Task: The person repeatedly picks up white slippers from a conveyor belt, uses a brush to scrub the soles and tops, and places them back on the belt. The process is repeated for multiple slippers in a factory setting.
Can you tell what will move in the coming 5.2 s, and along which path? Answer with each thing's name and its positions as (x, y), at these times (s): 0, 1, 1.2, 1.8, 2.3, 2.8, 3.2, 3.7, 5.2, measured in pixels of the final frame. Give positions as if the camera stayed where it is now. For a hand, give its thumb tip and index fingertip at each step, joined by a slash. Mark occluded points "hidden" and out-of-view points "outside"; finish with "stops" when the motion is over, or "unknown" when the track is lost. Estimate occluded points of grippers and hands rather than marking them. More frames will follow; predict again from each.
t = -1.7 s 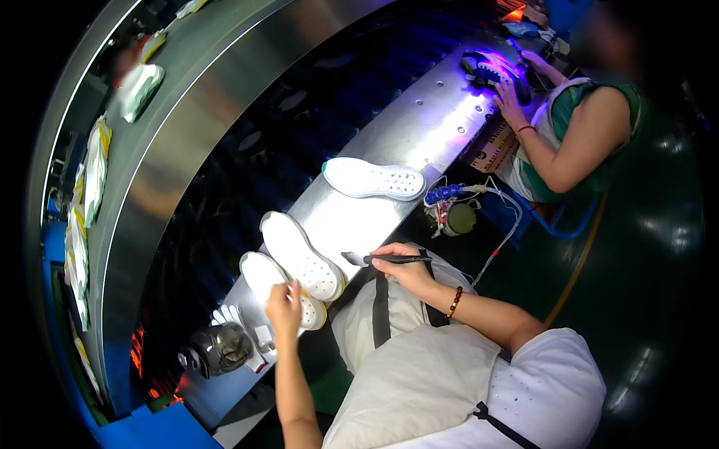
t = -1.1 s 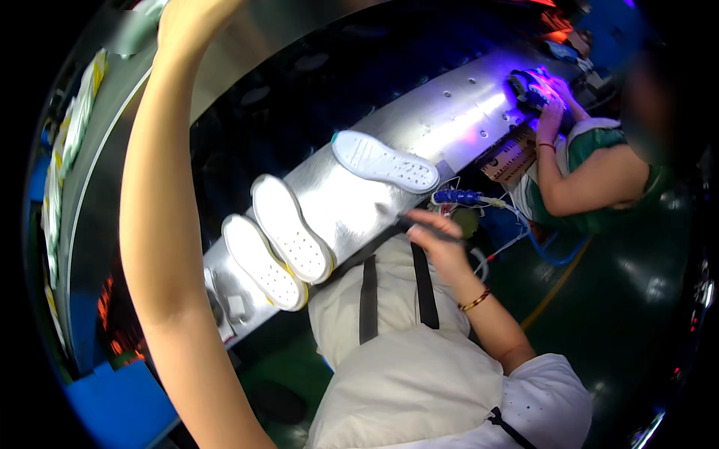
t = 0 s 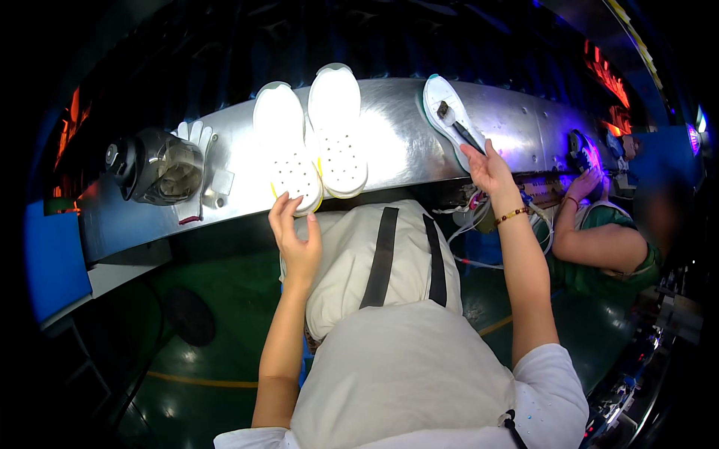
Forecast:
clear tubing with red connectors: (470, 263) (460, 256) (465, 246) (464, 260) (465, 253) (467, 250) (465, 259) (467, 251) (471, 251)
left hand: (311, 216)/(300, 198) (427, 241)/(428, 230) (424, 240)/(425, 230) (421, 241)/(420, 230) (421, 240)/(420, 230) (455, 200)/(455, 195) (467, 193)/(465, 193) (468, 189)/(463, 192) (462, 192)/(462, 193)
right hand: (486, 140)/(465, 146) (460, 211)/(457, 200) (472, 195)/(470, 193) (476, 193)/(472, 192) (475, 192)/(472, 192) (476, 192)/(472, 194) (479, 193)/(478, 194) (481, 194)/(480, 202) (476, 195)/(475, 195)

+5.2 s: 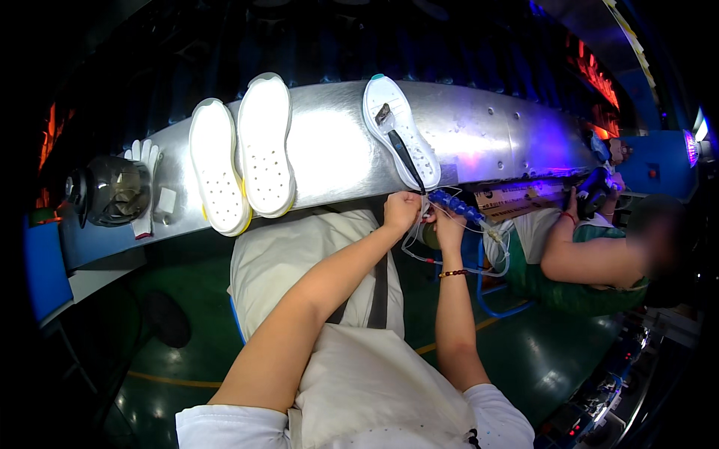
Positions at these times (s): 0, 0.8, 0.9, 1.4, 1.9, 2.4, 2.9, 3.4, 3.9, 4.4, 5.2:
clear tubing with red connectors: (430, 262) (432, 244) (436, 240) (441, 241) (444, 246) (440, 259) (431, 281) (418, 271) (450, 292) (453, 289) (442, 285)
left hand: (418, 201)/(419, 202) (421, 204)/(420, 208) (419, 205)/(419, 208) (418, 203)/(416, 208) (419, 201)/(417, 207) (389, 201)/(389, 212) (316, 206)/(324, 211) (264, 196)/(271, 200) (269, 187)/(274, 192) (275, 192)/(280, 195) (277, 213)/(281, 216)
right hand: (432, 204)/(431, 204) (437, 213)/(434, 208) (436, 213)/(434, 206) (434, 206)/(431, 199) (431, 204)/(428, 201) (430, 197)/(427, 197) (428, 190)/(426, 187) (418, 180)/(416, 174) (407, 184)/(423, 177) (412, 182)/(422, 179) (425, 204)/(426, 202)

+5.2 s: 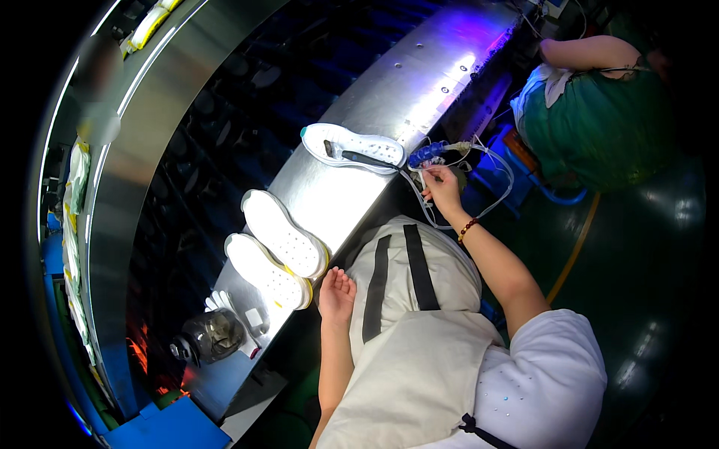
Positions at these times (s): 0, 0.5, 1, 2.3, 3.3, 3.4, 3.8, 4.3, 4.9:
black-handled brush: (358, 157) (358, 157) (358, 157) (356, 138) (380, 148) (387, 147) (376, 132) (333, 166) (360, 173)
white and yellow shoe sole: (147, 28) (147, 28) (147, 28) (147, 28) (148, 57) (131, 88) (217, 216) (294, 253) (361, 227)
clear tubing with red connectors: (470, 221) (415, 172) stops
left hand: (330, 271)/(334, 270) (340, 276)/(344, 274) (342, 278)/(347, 276) (268, 259)/(273, 248) (126, 71)/(121, 81) (87, 124)/(91, 125) (210, 295)/(219, 234) (246, 280)/(280, 224) (311, 235)/(353, 206)
right hand: (423, 173)/(426, 170) (412, 214)/(413, 227) (415, 192)/(402, 221) (352, 137)/(347, 138) (385, 150)/(382, 142) (391, 148)/(388, 141) (381, 132)/(378, 125) (344, 161)/(332, 154) (370, 167)/(358, 160)

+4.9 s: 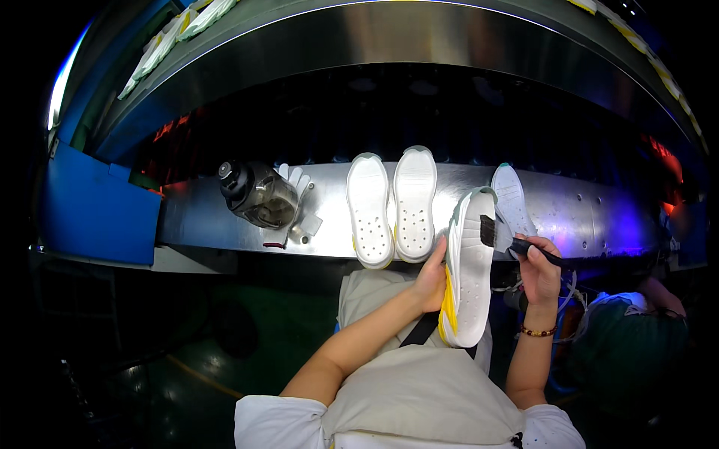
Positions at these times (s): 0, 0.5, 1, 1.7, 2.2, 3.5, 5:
black-handled brush: (526, 248) (488, 223) (452, 207) (462, 242) (479, 236) (470, 291) (492, 278)
white and yellow shoe sole: (469, 267) (449, 249) (441, 234) (426, 235) (412, 201) (389, 144) (425, 229)
left hand: (439, 235)/(481, 251) (402, 222)/(463, 227) (395, 215)/(439, 212) (372, 206)/(430, 194) (342, 191)/(416, 164) (336, 186)/(412, 153) (356, 204)/(388, 216)
right hand: (532, 251)/(528, 238) (491, 225)/(489, 213) (446, 206)/(446, 196) (452, 246)/(447, 231) (473, 255)/(469, 236) (463, 294)/(456, 276) (493, 288)/(487, 278)

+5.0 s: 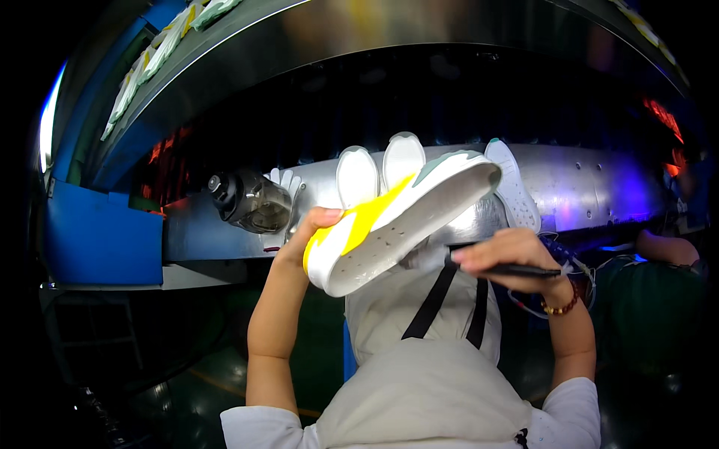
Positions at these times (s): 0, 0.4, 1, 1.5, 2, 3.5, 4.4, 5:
black-handled brush: (481, 264) (485, 303) (453, 306) (474, 241) (468, 241) (504, 257) (531, 245) (503, 244)
white and yellow shoe sole: (400, 222) (372, 212) (372, 202) (359, 192) (384, 135) (446, 241) (423, 218) (434, 169)
left hand: (331, 204)/(366, 211) (291, 189)/(339, 180) (313, 176)/(377, 150) (287, 175)/(354, 134) (311, 218)/(380, 158) (425, 211)/(436, 226) (358, 218)/(390, 217) (365, 175)/(394, 165)
right hand: (478, 277)/(470, 268) (483, 306)/(477, 295) (446, 294)/(439, 291) (460, 271)/(453, 254) (467, 259)/(465, 237) (500, 269)/(491, 263) (523, 262)/(516, 241) (501, 246)/(499, 234)

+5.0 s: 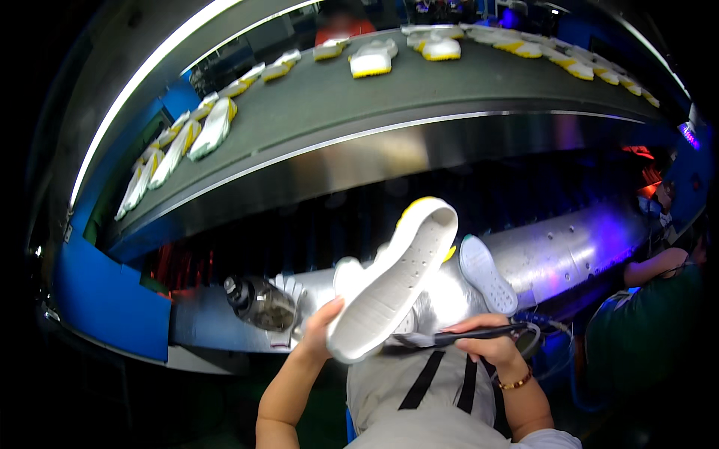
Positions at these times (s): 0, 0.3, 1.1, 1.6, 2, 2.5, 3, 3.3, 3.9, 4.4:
black-handled brush: (461, 336) (485, 300) (480, 300) (507, 293) (455, 276) (443, 352) (442, 300) (444, 310) (450, 321) (453, 324)
white and yellow shoe sole: (397, 281) (297, 104) (274, 103) stops
white and yellow shoe sole: (372, 58) (372, 58) (390, 65) (387, 255) (426, 322) (388, 310) (399, 308) (380, 293) (357, 272) (368, 251)
left hand: (335, 293)/(362, 281) (252, 138)/(298, 111) (385, 78)/(366, 64) (330, 280)/(387, 259) (381, 302)/(437, 295) (344, 294)/(390, 278) (345, 293)/(389, 270) (326, 289)/(383, 258) (298, 277)/(354, 235) (336, 294)/(390, 260)
right hand: (458, 338)/(456, 328) (488, 301)/(486, 294) (477, 302)/(477, 292) (511, 296)/(510, 283) (449, 277)/(449, 269) (436, 355)/(432, 345) (433, 322)/(428, 309) (439, 331)/(433, 318) (452, 332)/(446, 318) (449, 345)/(445, 330)

